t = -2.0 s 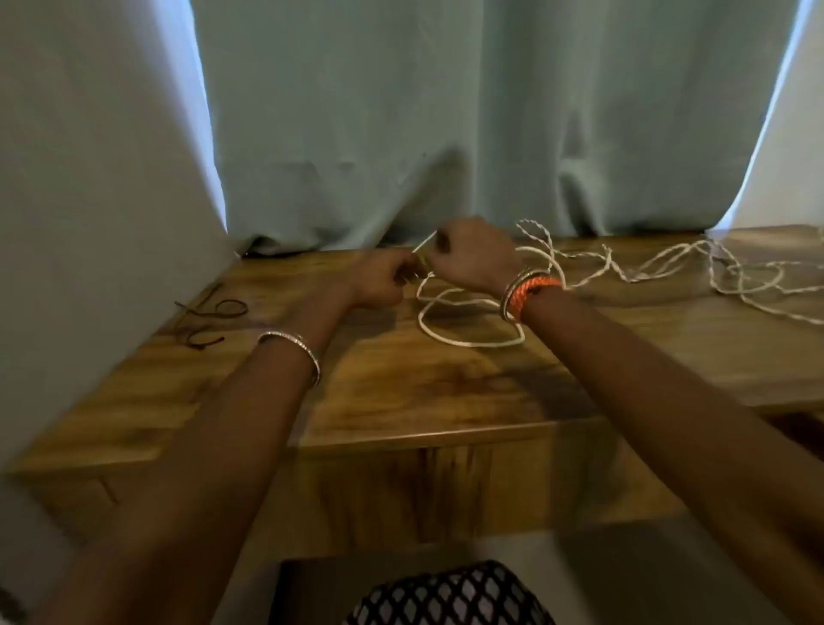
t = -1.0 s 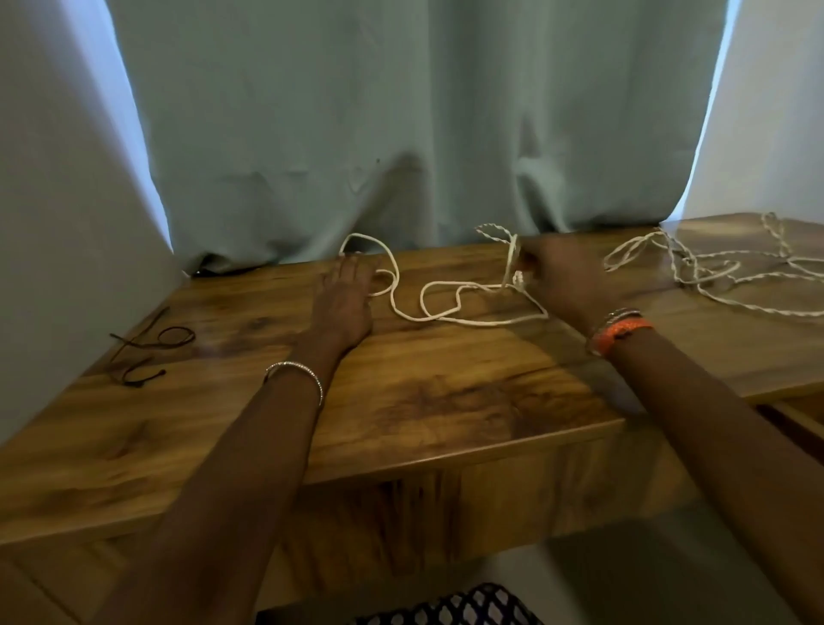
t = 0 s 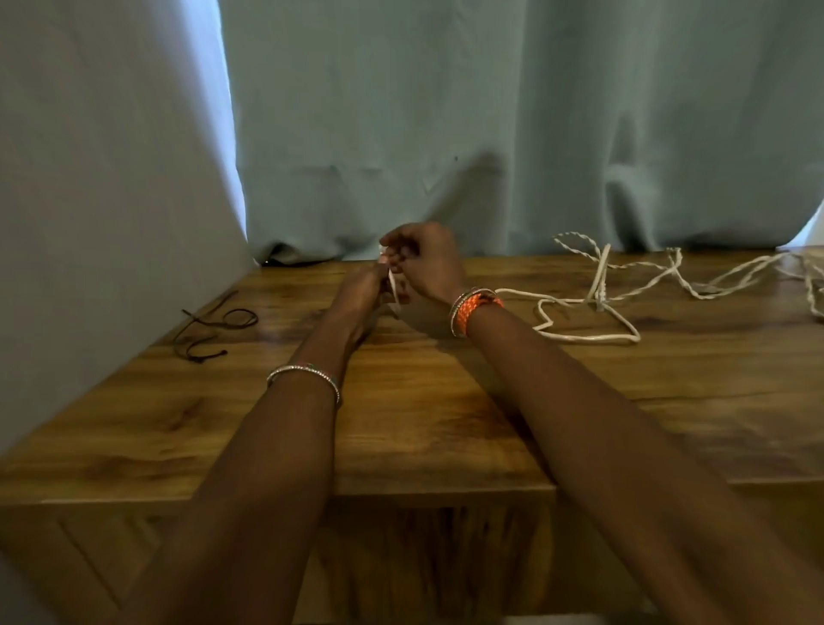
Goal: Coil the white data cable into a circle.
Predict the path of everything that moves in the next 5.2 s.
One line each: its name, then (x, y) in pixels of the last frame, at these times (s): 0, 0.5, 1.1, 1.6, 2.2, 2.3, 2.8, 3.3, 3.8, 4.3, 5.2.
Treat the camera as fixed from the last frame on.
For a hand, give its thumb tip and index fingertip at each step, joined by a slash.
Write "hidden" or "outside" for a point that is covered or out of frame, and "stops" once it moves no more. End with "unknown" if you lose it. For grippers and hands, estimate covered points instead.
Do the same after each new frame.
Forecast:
white data cable: (547, 307) (575, 305) (585, 296) (539, 313) (599, 283) (593, 281) (585, 248) (488, 295) (434, 324) (477, 320) (468, 320)
left hand: (388, 257)/(406, 269) (392, 246)/(396, 254) (352, 224)/(364, 249) (375, 258)/(391, 248) (414, 271)/(415, 293) (412, 262)/(405, 276) (455, 229)/(447, 254) (391, 213)/(397, 210) (416, 265)/(425, 276) (442, 280)/(449, 289) (493, 252)/(505, 249)
right hand: (401, 260)/(386, 243) (462, 235)/(455, 238) (483, 267)/(476, 259) (387, 312)/(378, 317) (432, 279)/(430, 299) (439, 254)/(438, 276) (473, 214)/(465, 233) (431, 321)/(430, 316) (424, 328)/(444, 341) (459, 220)/(455, 252) (501, 226)/(482, 210)

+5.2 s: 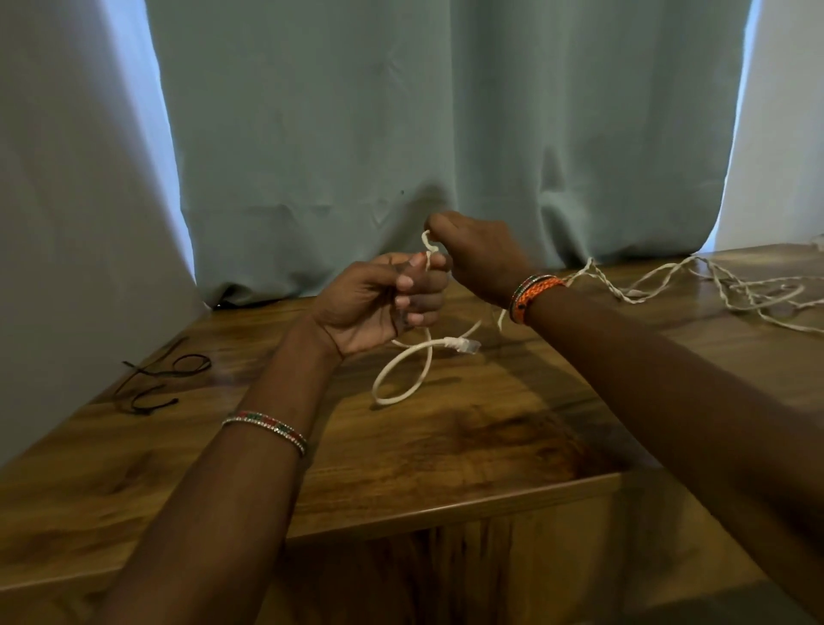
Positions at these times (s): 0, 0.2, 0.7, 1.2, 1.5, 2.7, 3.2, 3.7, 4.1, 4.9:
white data cable: (426, 339) (426, 336) (459, 297) (484, 301) (447, 330) (491, 316) (544, 289) (515, 294) (517, 307) (472, 173)
left hand: (441, 270)/(451, 266) (430, 247)/(436, 258) (310, 230)/(308, 227) (345, 278)/(349, 276) (365, 291)/(371, 292) (367, 305)/(369, 304) (386, 227)/(385, 226) (375, 271)/(380, 253) (363, 266)/(375, 265) (405, 277)/(413, 284)
right hand: (449, 249)/(430, 235) (440, 255)/(428, 241) (476, 272)/(501, 255) (508, 245)/(504, 245) (424, 280)/(456, 285) (535, 259)/(546, 248) (394, 193)/(371, 229) (400, 326)/(397, 322) (389, 362)/(399, 353) (468, 199)/(454, 227)

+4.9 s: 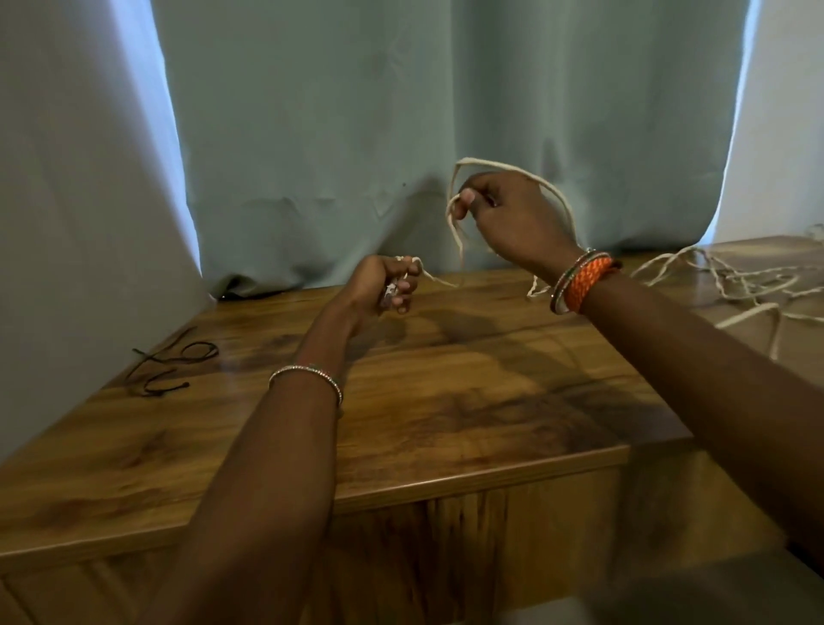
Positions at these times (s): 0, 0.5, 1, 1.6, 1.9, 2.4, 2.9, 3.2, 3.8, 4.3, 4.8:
white data cable: (470, 165) (426, 262) (411, 259) (428, 246) (435, 219) (413, 223) (413, 237) (418, 235) (412, 223) (442, 218) (401, 269)
left hand: (406, 267)/(413, 273) (418, 262)/(441, 268) (409, 270)/(423, 273) (425, 268)/(440, 271) (436, 242)/(465, 238) (404, 271)/(428, 233) (400, 256)/(412, 244) (410, 256)/(430, 246) (411, 255)/(426, 250) (427, 219)/(430, 231) (368, 255)/(364, 253)
right hand: (466, 190)/(453, 217) (412, 286)/(416, 310) (419, 241)/(420, 270) (443, 220)/(450, 235) (450, 190)/(449, 213) (431, 195)/(431, 217) (414, 249)/(409, 261) (429, 212)/(427, 237) (420, 196)/(418, 207) (446, 196)/(456, 227) (440, 277)/(444, 285)

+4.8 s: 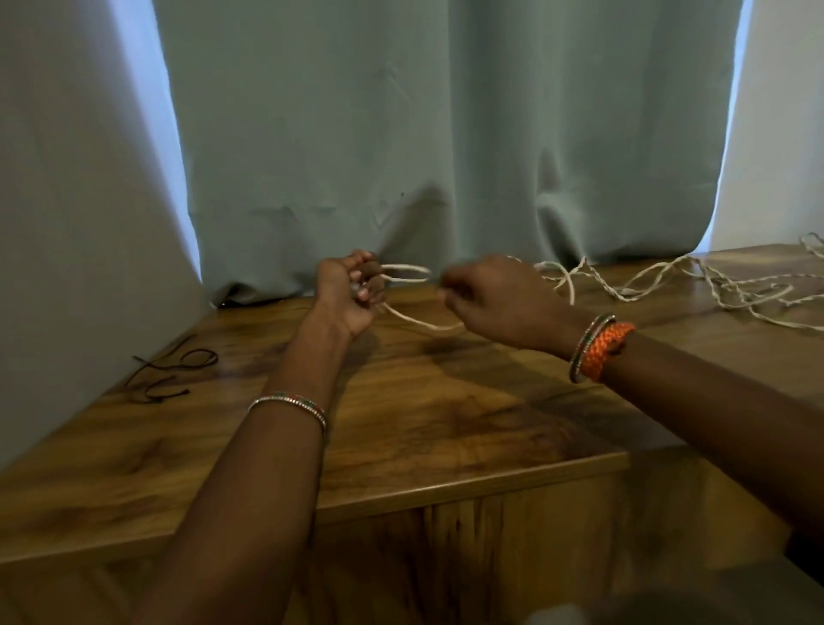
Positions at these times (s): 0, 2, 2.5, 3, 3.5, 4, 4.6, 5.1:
white data cable: (399, 277) (447, 253) (388, 292) (392, 305) (408, 295) (412, 273) (445, 289) (387, 306)
left hand: (367, 264)/(363, 262) (456, 235)/(470, 228) (386, 261)/(405, 263) (400, 294)/(414, 289) (411, 281)/(434, 277) (404, 240)/(416, 246) (445, 281)/(449, 268) (378, 284)/(380, 277)
right hand: (438, 286)/(442, 293) (458, 252)/(455, 280) (403, 327)/(405, 320) (415, 337)/(423, 341) (418, 242)/(418, 256) (413, 275)/(417, 265) (451, 287)/(460, 268) (412, 333)/(416, 332)

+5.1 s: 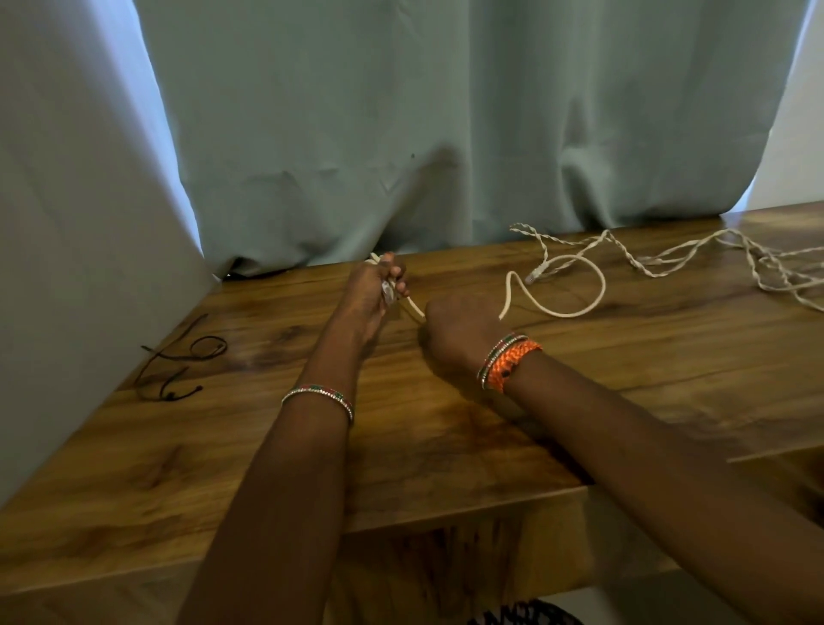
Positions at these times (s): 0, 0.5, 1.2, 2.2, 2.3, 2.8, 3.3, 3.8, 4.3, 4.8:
white data cable: (399, 294) (407, 280) (451, 293) (426, 253) (422, 251) (405, 273) (423, 281) (451, 277) (424, 251) (404, 269)
left hand: (389, 267)/(391, 262) (422, 266)/(424, 274) (442, 250)/(456, 267) (370, 265)/(363, 259) (370, 272)/(364, 263) (356, 255)/(369, 270) (416, 283)/(430, 289) (447, 247)/(463, 268) (405, 224)/(412, 234) (401, 250)/(413, 258)
right hand: (426, 324)/(430, 321) (420, 238)/(425, 258) (432, 279)/(440, 271) (469, 279)/(442, 253) (458, 290)/(434, 262) (398, 301)/(401, 298) (418, 289)/(420, 291) (479, 244)/(488, 238) (523, 229)/(535, 231) (399, 302)/(397, 289)

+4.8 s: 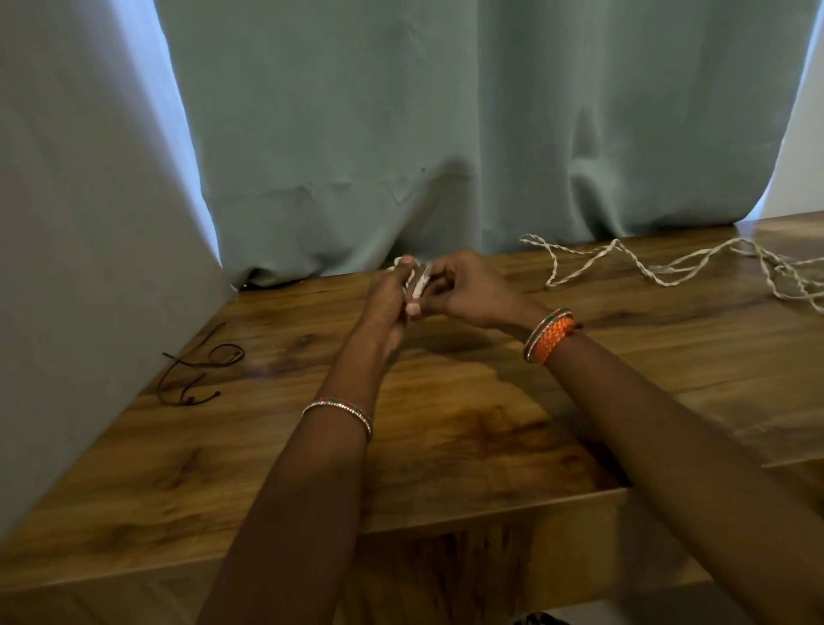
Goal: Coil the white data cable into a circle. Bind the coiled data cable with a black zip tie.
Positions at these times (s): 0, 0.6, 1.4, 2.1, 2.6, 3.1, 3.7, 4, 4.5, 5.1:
white data cable: (415, 278) (444, 300) (439, 311) (462, 297) (468, 292) (469, 295) (252, 257) (134, 307) (162, 331) (149, 342)
black zip tie: (170, 367) (170, 367) (170, 367) (170, 367) (170, 367) (170, 367) (170, 367) (170, 367) (218, 351) (272, 332)
left hand: (412, 260)/(424, 268) (424, 252)/(445, 287) (391, 268)/(398, 261) (437, 263)/(424, 246) (450, 266)/(482, 284) (456, 279)/(473, 294) (210, 247)/(234, 269) (91, 297)/(117, 317) (122, 319)/(154, 328) (107, 333)/(142, 343)
right hand: (410, 311)/(407, 298) (430, 271)/(444, 264) (425, 267)/(426, 281) (452, 251)/(456, 283) (469, 246)/(473, 276) (467, 249)/(465, 277) (345, 299)/(347, 306) (228, 338)/(225, 350) (159, 393)/(170, 372) (250, 337)/(247, 328)

